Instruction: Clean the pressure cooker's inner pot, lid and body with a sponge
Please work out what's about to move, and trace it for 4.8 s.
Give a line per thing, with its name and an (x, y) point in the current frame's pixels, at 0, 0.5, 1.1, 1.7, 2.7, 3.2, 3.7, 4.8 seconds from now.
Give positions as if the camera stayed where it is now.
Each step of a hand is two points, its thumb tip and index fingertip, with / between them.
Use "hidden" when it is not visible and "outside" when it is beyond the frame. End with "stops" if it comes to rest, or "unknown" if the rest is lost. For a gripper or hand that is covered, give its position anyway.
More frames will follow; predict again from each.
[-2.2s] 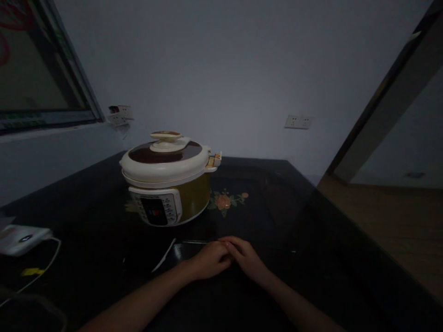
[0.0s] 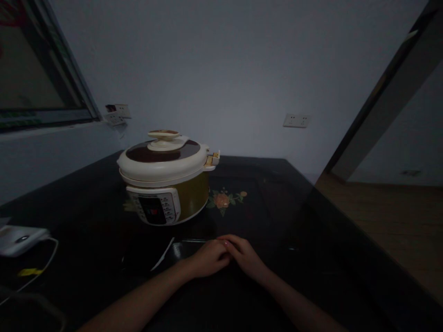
pressure cooker body: (167, 196) (167, 196) (167, 196) (167, 196) (173, 200) (174, 200) (177, 201) (224, 217)
pressure cooker lid: (163, 156) (163, 156) (163, 156) (163, 156) (166, 155) (167, 156) (171, 157) (226, 167)
right hand: (224, 241)/(216, 241) (223, 241)/(216, 241) (223, 242)/(216, 241) (223, 240)/(216, 240) (214, 174)/(218, 169) (208, 159)/(212, 155) (214, 157)/(214, 157) (269, 164)/(265, 165)

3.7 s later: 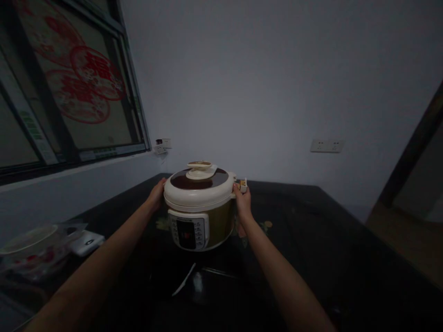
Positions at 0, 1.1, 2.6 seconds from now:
pressure cooker body: (201, 224) (246, 248) (247, 253)
pressure cooker lid: (199, 183) (247, 195) (252, 199)
left hand: (169, 178)/(174, 182) (203, 191)/(205, 187) (207, 192)/(207, 187)
right hand: (237, 184)/(237, 183) (294, 195)/(289, 195) (298, 198)/(297, 195)

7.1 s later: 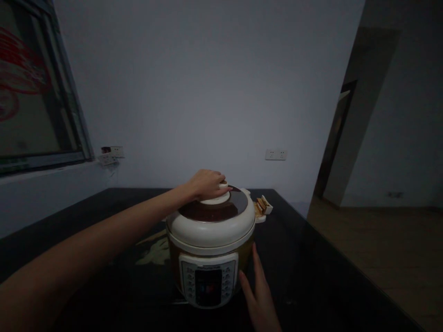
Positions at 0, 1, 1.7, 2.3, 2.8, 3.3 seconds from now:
left hand: (231, 189)/(219, 186) (224, 190)/(220, 187) stops

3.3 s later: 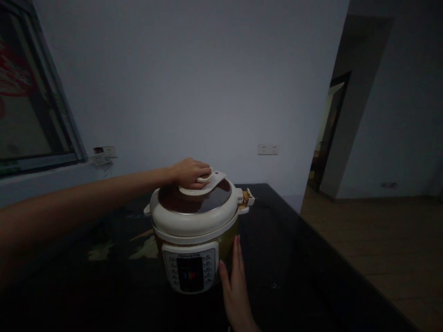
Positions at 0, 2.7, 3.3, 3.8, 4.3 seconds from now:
pressure cooker lid: (195, 202) hidden (295, 319) (294, 308) (293, 303)

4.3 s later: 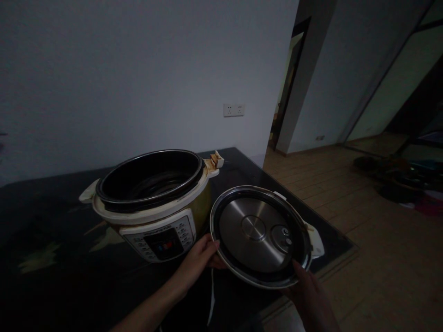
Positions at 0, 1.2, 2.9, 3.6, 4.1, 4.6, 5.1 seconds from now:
pressure cooker lid: (260, 236) (257, 231) (252, 226) stops
inner pot: (152, 181) (152, 181) (152, 181) (164, 176) (165, 176) (166, 174) (153, 149)
left hand: (224, 238)/(222, 244) (226, 235)/(223, 228) (9, 187)/(64, 179) (125, 172)/(123, 166) (125, 174)/(123, 167) (123, 170)/(121, 163) (87, 136)/(93, 123)
right hand: (292, 267)/(287, 259) (283, 257)/(271, 263) (217, 259)/(214, 248) (191, 161)/(195, 155) (191, 163)/(195, 156) unknown

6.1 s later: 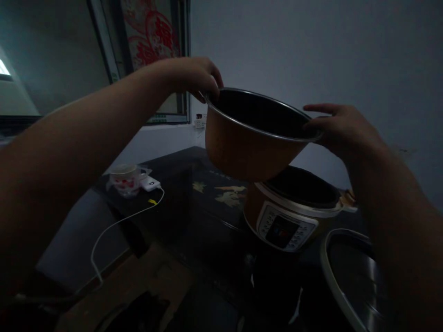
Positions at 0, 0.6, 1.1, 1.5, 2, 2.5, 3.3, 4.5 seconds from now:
inner pot: (256, 132) (207, 189) (207, 212) (207, 217) stops
left hand: (216, 99)/(220, 94) (185, 160)/(189, 154) (189, 185)/(191, 181) (190, 189)/(193, 185) (192, 193)/(194, 188) (193, 193)/(194, 190) (252, 290)/(267, 296) (262, 271)/(267, 267)
right hand: (298, 128)/(296, 111) (241, 184)/(242, 168) (237, 211)/(241, 191) (237, 215)/(241, 195) (240, 218)/(245, 199) (240, 218)/(243, 200) (291, 297)/(287, 277) unknown

